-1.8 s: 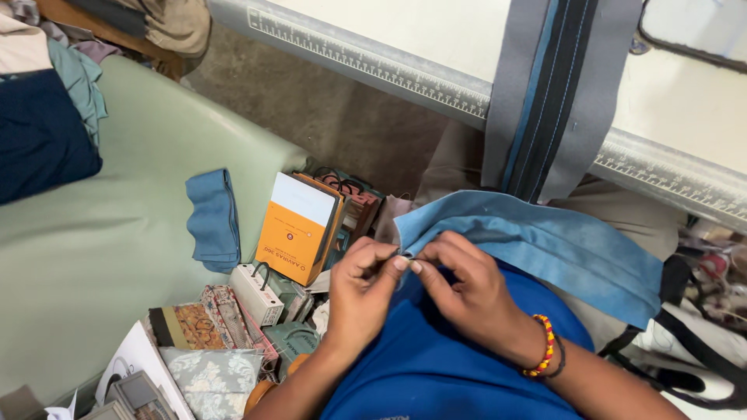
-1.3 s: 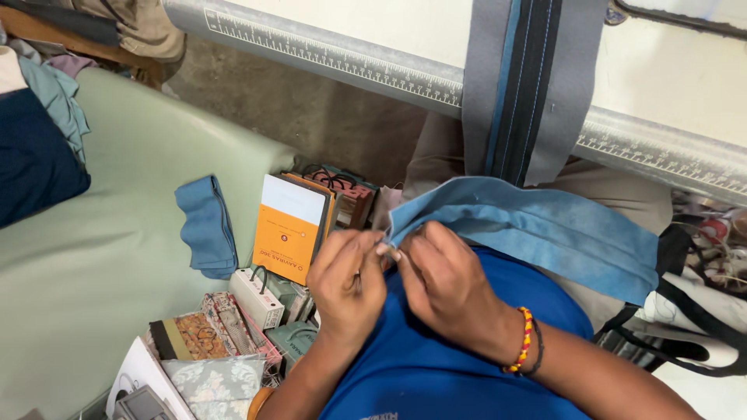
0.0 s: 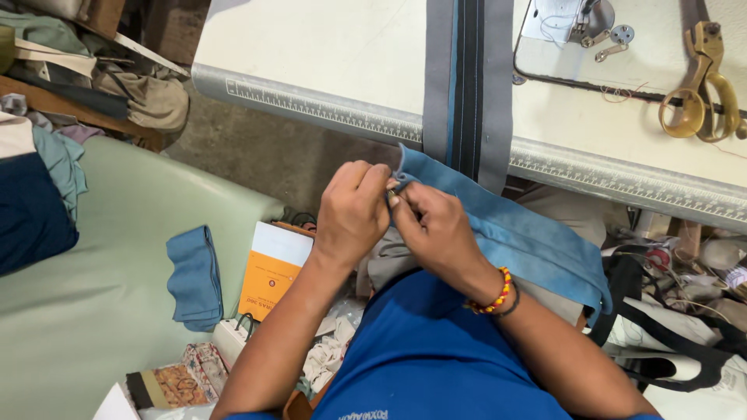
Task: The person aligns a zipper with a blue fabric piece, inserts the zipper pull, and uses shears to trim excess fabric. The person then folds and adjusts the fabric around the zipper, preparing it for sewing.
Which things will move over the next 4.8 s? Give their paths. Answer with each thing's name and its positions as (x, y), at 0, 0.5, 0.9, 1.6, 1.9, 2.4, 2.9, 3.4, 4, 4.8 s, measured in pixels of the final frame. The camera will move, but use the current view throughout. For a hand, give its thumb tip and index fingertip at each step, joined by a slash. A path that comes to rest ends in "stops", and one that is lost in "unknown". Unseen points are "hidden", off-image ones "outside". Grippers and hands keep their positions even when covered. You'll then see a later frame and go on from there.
blue fabric strip with zipper: (508, 233) (513, 234) (511, 236) (512, 235) (518, 235) (534, 234) (479, 232) (467, 301) (478, 350) (462, 316)
metal zipper pull: (391, 194) (400, 196) (400, 199) (403, 201) (416, 201) (441, 218) (441, 234) (488, 247) (528, 292) (487, 215)
left hand: (387, 184)/(389, 176) (386, 189)/(394, 179) (388, 186)/(394, 177) (394, 187)/(399, 181) (402, 190)/(407, 181) (419, 228)/(420, 214) (429, 237)/(426, 227) (466, 237)/(472, 227) (478, 269)/(495, 301) (473, 231)/(452, 215)
right hand: (396, 199)/(409, 210) (404, 200)/(420, 220) (409, 203)/(421, 216) (413, 202)/(419, 211) (419, 209)/(428, 229) (456, 224)/(454, 241) (469, 259)/(476, 237) (541, 240)/(525, 204) (558, 263)/(557, 265) (519, 232)/(533, 200)

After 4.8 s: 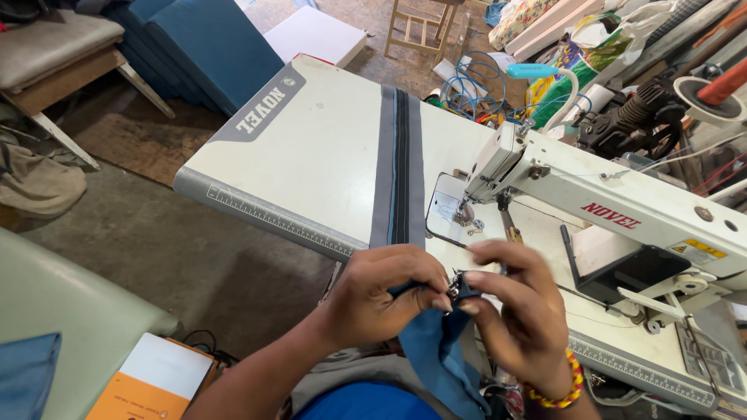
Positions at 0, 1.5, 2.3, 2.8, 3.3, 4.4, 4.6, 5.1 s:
blue fabric strip with zipper: (438, 356) (438, 354) (440, 359) (440, 364) (438, 363) (437, 364) (437, 367) (439, 376)
metal zipper pull: (453, 289) (438, 309) (454, 305) (456, 304) (446, 302) (445, 323) (446, 328) (440, 360)
left hand: (446, 298)/(438, 285) (423, 312)/(425, 304) (439, 317)/(432, 294) (446, 317)/(424, 309) (433, 304)/(417, 294) (424, 321)/(434, 312) (425, 323)/(434, 312) (419, 341)/(425, 341)
right hand: (465, 304)/(475, 281) (448, 311)/(452, 302) (466, 308)/(464, 298) (466, 305)/(464, 300) (454, 304)/(455, 295) (452, 338)/(450, 312) (453, 343)/(451, 321) (458, 369)/(447, 353)

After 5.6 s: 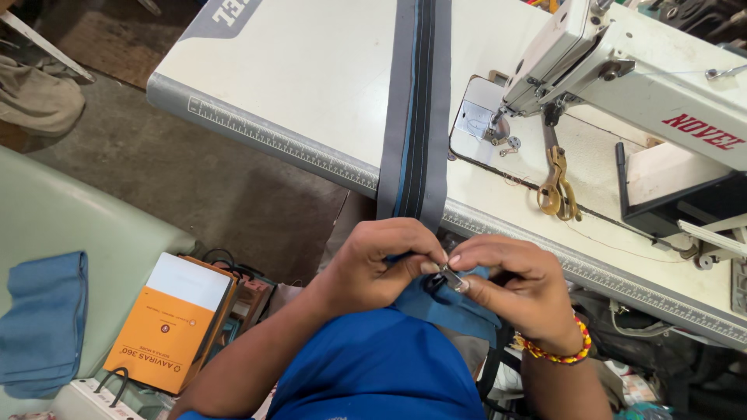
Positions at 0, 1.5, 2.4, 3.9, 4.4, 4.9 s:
blue fabric strip with zipper: (449, 309) (453, 258) (422, 271) (449, 264) (451, 274) (454, 272)
metal zipper pull: (452, 278) (380, 267) (319, 296) (343, 238) (349, 235) (361, 233)
left hand: (434, 264)/(440, 260) (376, 278)/(389, 237) (306, 303)/(303, 299) (332, 222)/(333, 221) (343, 214)/(345, 214) (351, 213)/(354, 211)
right hand: (461, 287)/(457, 268) (384, 277)/(394, 262) (329, 304)/(323, 293) (347, 243)/(354, 249) (357, 243)/(364, 249) (361, 245)/(367, 251)

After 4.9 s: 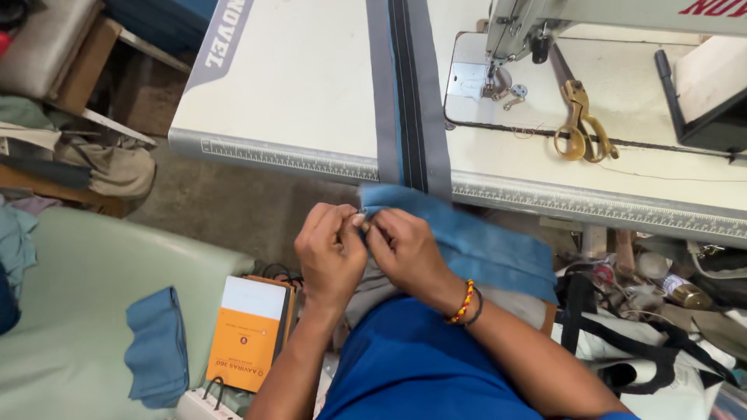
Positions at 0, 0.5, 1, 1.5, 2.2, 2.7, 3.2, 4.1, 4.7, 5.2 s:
blue fabric strip with zipper: (467, 245) (467, 243) (475, 243) (433, 226) (458, 266) (474, 278) (473, 277) (435, 205) (269, 149) (386, 232)
metal zipper pull: (365, 225) (363, 229) (381, 239) (391, 248) (410, 249) (425, 259) (422, 250) (372, 148) (301, 118) (258, 99)
left hand: (348, 209)/(350, 206) (352, 207)/(352, 210) (369, 226)/(376, 231) (384, 238)/(387, 242) (408, 259)/(402, 230) (419, 267)/(417, 249) (422, 258)/(419, 240) (366, 134)/(356, 100) (182, 37)/outside (251, 82)/(243, 61)
right hand: (367, 237)/(375, 241) (371, 233)/(383, 240) (393, 246)/(396, 256) (403, 255)/(410, 233) (442, 254)/(447, 224) (457, 251)/(448, 233) (454, 241)/(452, 225) (402, 149)/(407, 103) (353, 203)/(353, 194) (395, 209)/(393, 197)

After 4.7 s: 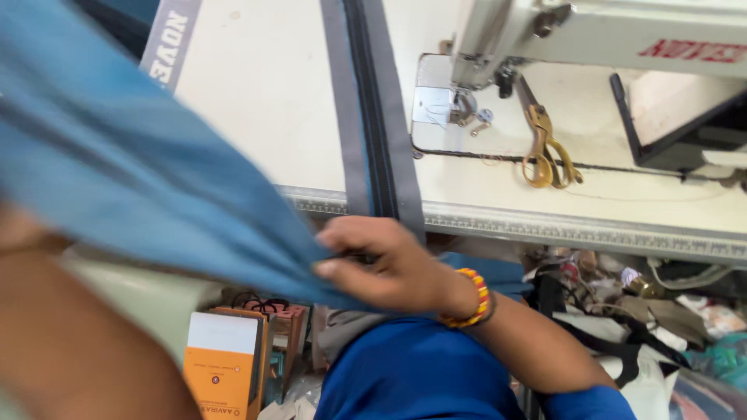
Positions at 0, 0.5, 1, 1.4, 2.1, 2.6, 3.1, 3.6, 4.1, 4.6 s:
blue fabric strip with zipper: (222, 216) (364, 280) (358, 254) (351, 247) (355, 282) (348, 266) stops
brass-handled shears: (540, 131) (540, 131) (540, 131) (540, 131) (540, 131) (538, 129) (599, 137) (564, 267) (440, 104) (412, 89)
metal zipper pull: (256, 168) (210, 142) (259, 138) (250, 115) (241, 119) (233, 120) stops
left hand: (101, 107)/(64, 64) (197, 125)/(186, 103) (257, 140)/(251, 129) (299, 156)/(254, 123) (280, 159)/(255, 123) (268, 169)/(245, 140) (313, 176)/(302, 163) (512, 254)/(547, 203) (424, 143)/(424, 112) (414, 118)/(417, 97)
right hand: (322, 274)/(321, 262) (368, 262)/(364, 248) (498, 190)/(507, 173) (425, 351)/(406, 298) (509, 206)/(514, 192) (512, 177)/(552, 156) (648, 149)/(629, 145) (584, 278)/(581, 242) (445, 108)/(448, 65) (529, 110)/(548, 55)

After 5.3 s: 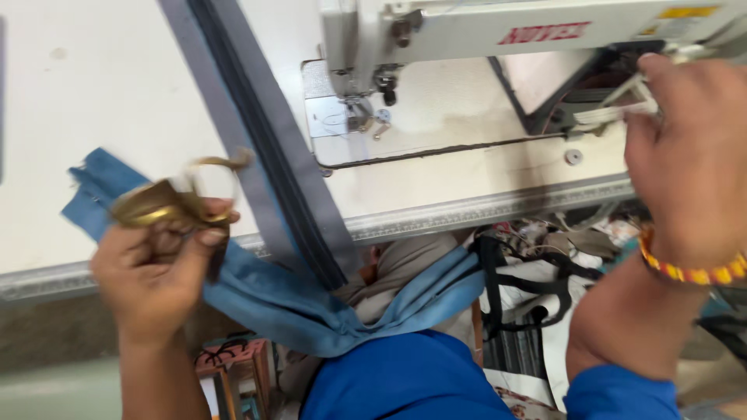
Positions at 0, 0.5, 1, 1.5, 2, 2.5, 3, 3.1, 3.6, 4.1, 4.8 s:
blue fabric strip with zipper: (298, 313) (298, 313) (298, 313) (252, 272) (252, 273) (244, 272) (244, 268) (245, 266) (255, 261) stops
brass-handled shears: (193, 210) (28, 149) outside outside outside outside outside outside outside outside outside
left hand: (217, 222)/(201, 198) (49, 177)/(8, 141) outside outside outside outside outside outside outside outside outside
right hand: (637, 99)/(641, 90) (9, 120)/(29, 113) outside (153, 212)/(104, 204) (165, 230)/(147, 205) (153, 219)/(132, 189) (164, 207)/(134, 190) (170, 205)/(134, 190) (183, 203)/(142, 192) stops

